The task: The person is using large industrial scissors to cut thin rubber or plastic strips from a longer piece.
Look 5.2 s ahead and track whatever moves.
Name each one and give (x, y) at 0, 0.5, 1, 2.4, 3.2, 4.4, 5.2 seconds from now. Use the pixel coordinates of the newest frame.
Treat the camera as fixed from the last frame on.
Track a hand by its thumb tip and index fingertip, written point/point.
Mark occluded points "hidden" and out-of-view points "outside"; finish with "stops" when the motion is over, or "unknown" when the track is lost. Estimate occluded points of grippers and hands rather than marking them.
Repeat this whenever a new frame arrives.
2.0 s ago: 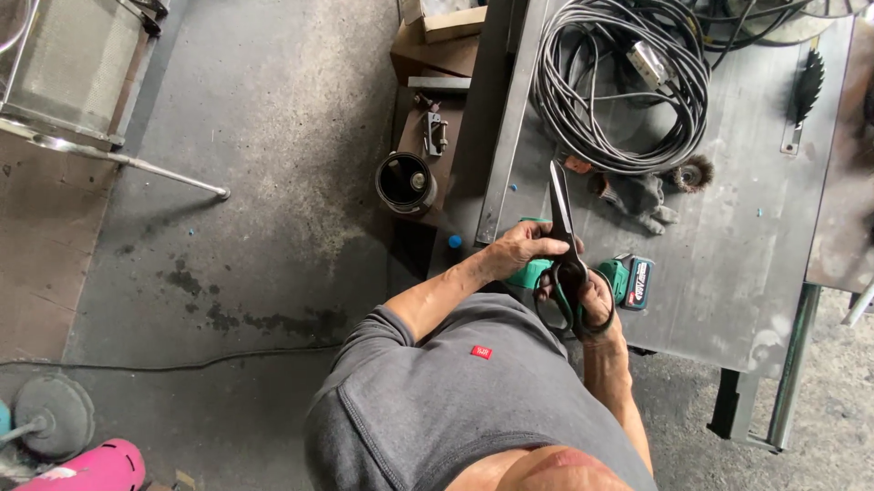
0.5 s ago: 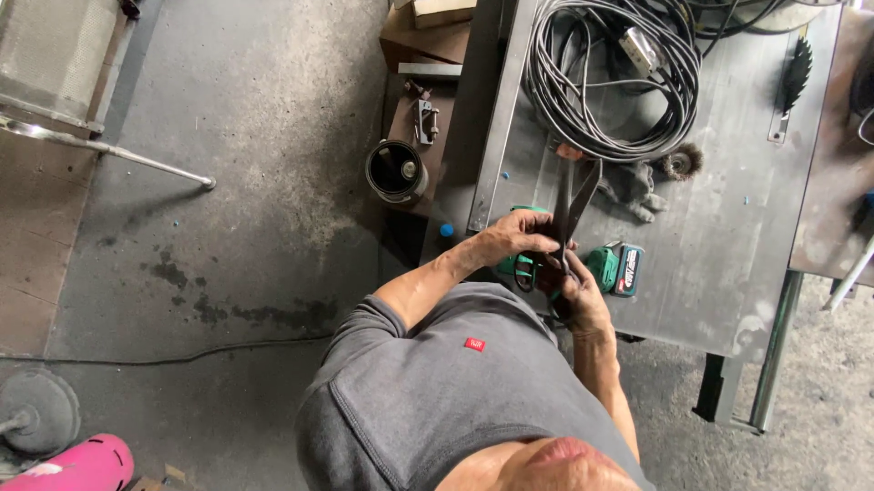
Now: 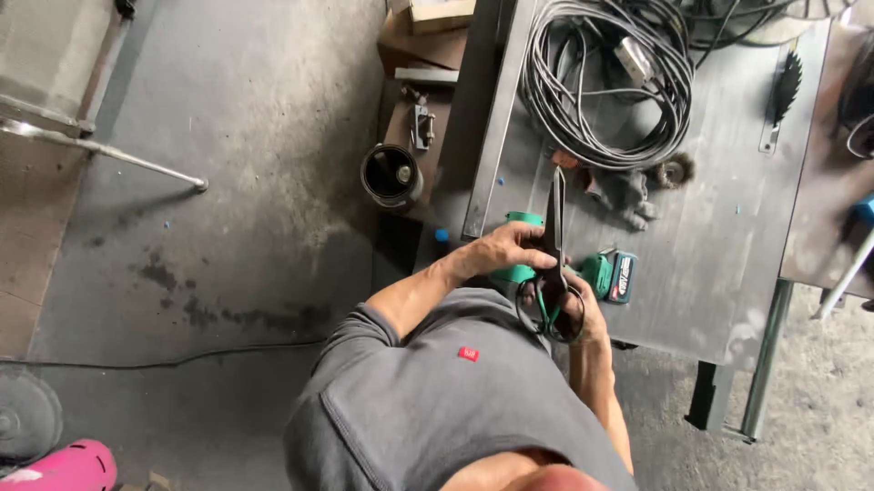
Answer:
large metal scissors: (553, 265) (553, 248) (556, 249) (561, 239) (558, 242) stops
left hand: (549, 259)/(562, 247) (547, 253)/(556, 247) (551, 249)/(562, 244) (554, 245)/(561, 243) (554, 240)/(562, 240) (552, 245)/(563, 241) (555, 249)/(562, 245)
right hand: (569, 299)/(541, 263) (566, 290)/(539, 252) (566, 292)/(536, 255) (573, 278)/(546, 242) (577, 275)/(544, 241) (576, 280)/(538, 247) (572, 283)/(539, 251)

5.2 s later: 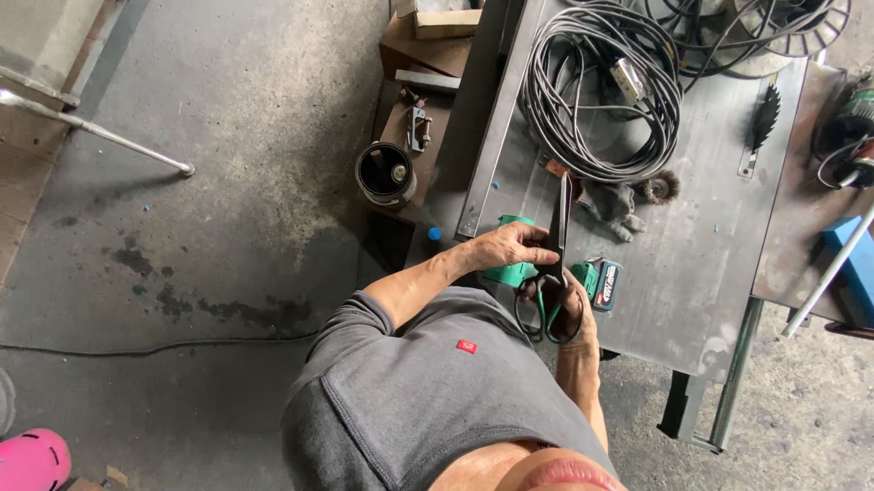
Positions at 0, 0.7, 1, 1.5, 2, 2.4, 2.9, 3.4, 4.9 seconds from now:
left hand: (554, 261)/(560, 258) (550, 250)/(555, 250) (548, 251)/(557, 250) (549, 254)/(556, 255) (545, 252)/(550, 256) (546, 253)/(550, 257) (545, 248)/(548, 257) (543, 246)/(545, 256) (540, 253)/(553, 253)
right hand: (569, 294)/(536, 264) (563, 289)/(542, 256) (565, 287)/(546, 257) (558, 294)/(544, 258) (554, 290)/(541, 261) (560, 295)/(541, 266) (557, 295)/(541, 268) (552, 291)/(541, 259) (548, 284)/(525, 268)

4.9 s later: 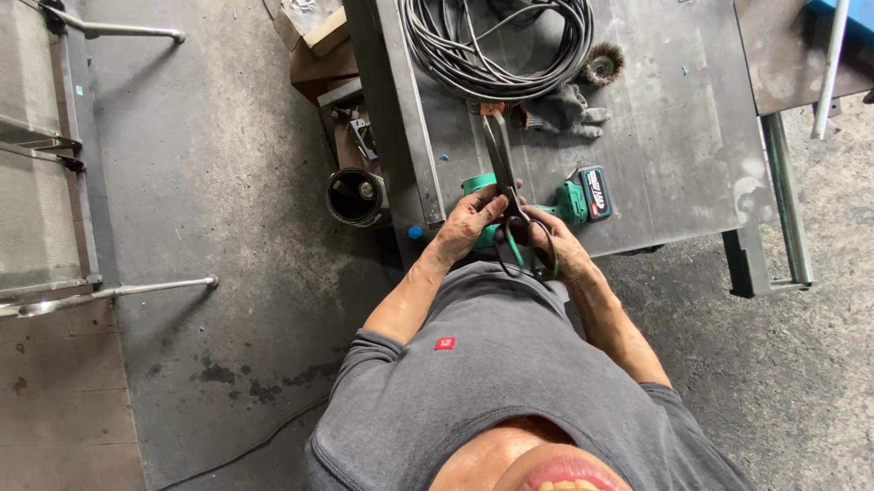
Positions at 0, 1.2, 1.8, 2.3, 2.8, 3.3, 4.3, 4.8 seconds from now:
large metal scissors: (512, 207) (509, 214) (532, 213) (613, 248) (614, 230) (607, 220) hidden hidden
left hand: (502, 199)/(520, 189) (493, 210)/(507, 197) (493, 208)/(499, 191) (439, 200)/(439, 194) (415, 153)/(389, 131) (398, 151)/(377, 128) (396, 161)/(375, 136) (395, 170)/(373, 143)
right hand: (526, 223)/(507, 214) (520, 240)/(502, 210) (527, 247)/(517, 215) (615, 243)/(617, 228) (635, 223)/(614, 220) (629, 212)/(601, 212) unknown

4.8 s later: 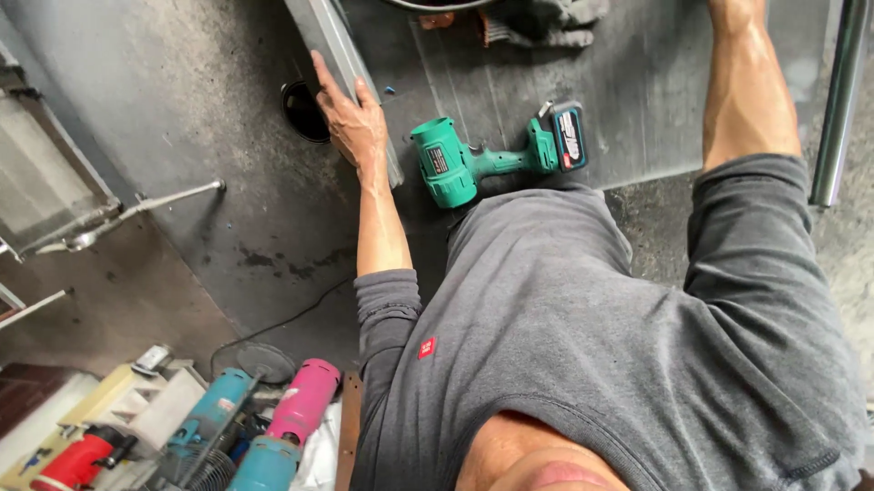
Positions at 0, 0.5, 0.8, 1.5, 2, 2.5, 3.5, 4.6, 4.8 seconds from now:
large metal scissors: hidden hidden (622, 59) (547, 108) (561, 104) (548, 92) (517, 138) (528, 140) (538, 141)
small dark rubber strip: hidden hidden hidden (505, 153) (520, 153) (519, 145) (475, 136) (470, 147) (467, 153)
left hand: (358, 81)/(311, 56) (356, 91)/(308, 68) (361, 83)/(318, 64) (516, 158)/(521, 141) (536, 159)/(539, 141) (532, 150)/(527, 142) (469, 117)/(472, 118) (460, 129)/(452, 133) (456, 134)/(454, 128)

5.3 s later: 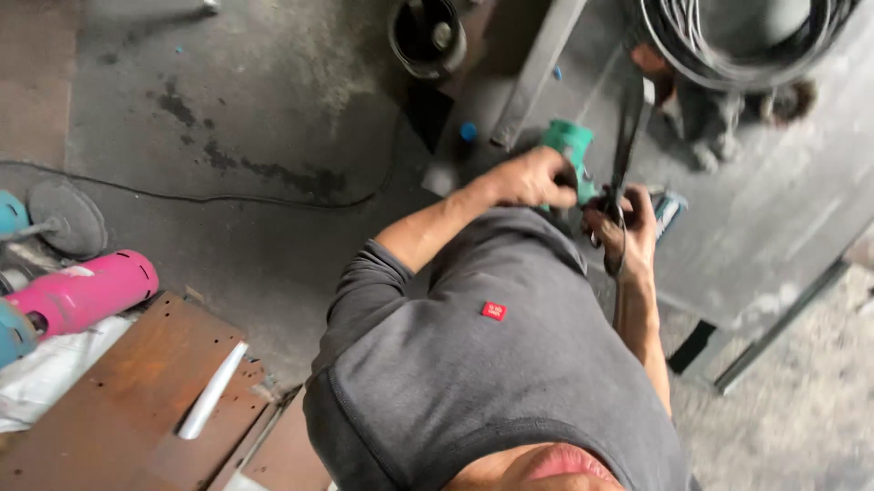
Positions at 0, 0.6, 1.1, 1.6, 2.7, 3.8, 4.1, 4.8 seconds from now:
large metal scissors: (616, 191) (623, 191) (638, 195) (624, 204) (588, 211) stops
small dark rubber strip: (565, 181) (577, 198) (581, 204) (574, 178) (567, 178) (561, 183) (560, 181) (562, 190)
left hand: (572, 200)/(575, 193) (576, 221)/(574, 214) (585, 221)/(587, 218) (582, 188)/(584, 189) (574, 163)/(575, 162) (571, 166)/(572, 168) (571, 166)/(570, 167) (573, 174)/(573, 176)
right hand: (588, 215)/(608, 191) (592, 213)/(610, 194) (603, 213)/(620, 195) (596, 218)/(612, 200) (575, 228)/(587, 205) (572, 237)/(587, 209) (570, 241)/(586, 214) (573, 230)/(584, 211)

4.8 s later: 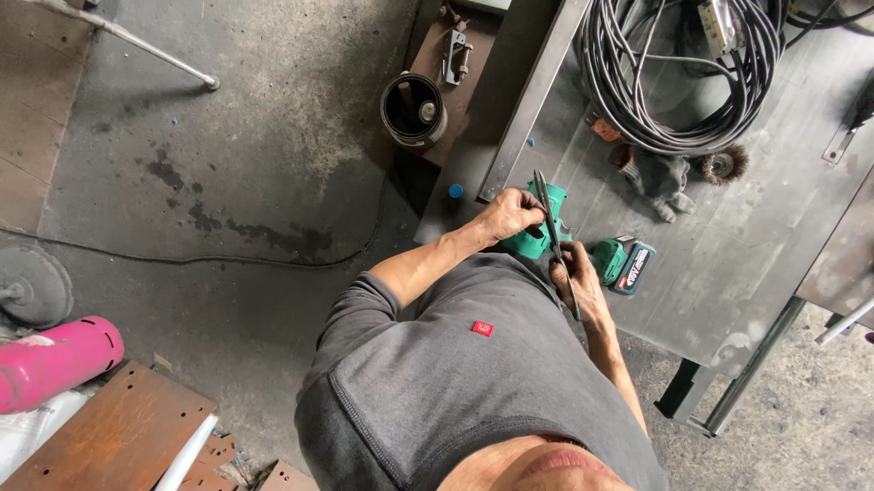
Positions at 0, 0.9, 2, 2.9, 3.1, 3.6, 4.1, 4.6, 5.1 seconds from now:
large metal scissors: (556, 245) (563, 210) (558, 243) (561, 246) (566, 241) (571, 240) (573, 239) (571, 239) (561, 243)
left hand: (543, 215)/(543, 216) (550, 180)/(547, 185) (549, 215)/(551, 218) (545, 220)/(546, 224) (547, 219)/(547, 223) (546, 217)/(547, 216) (541, 218)/(551, 216) (546, 213)/(548, 213) (540, 204)/(543, 202)
right hand: (549, 263)/(557, 247) (562, 232)/(566, 217) (557, 265)/(558, 249) (560, 268)/(559, 256) (573, 259)/(561, 252) (579, 256)/(568, 250) (575, 257)/(567, 249) (572, 256)/(564, 249) (566, 267)/(558, 249)

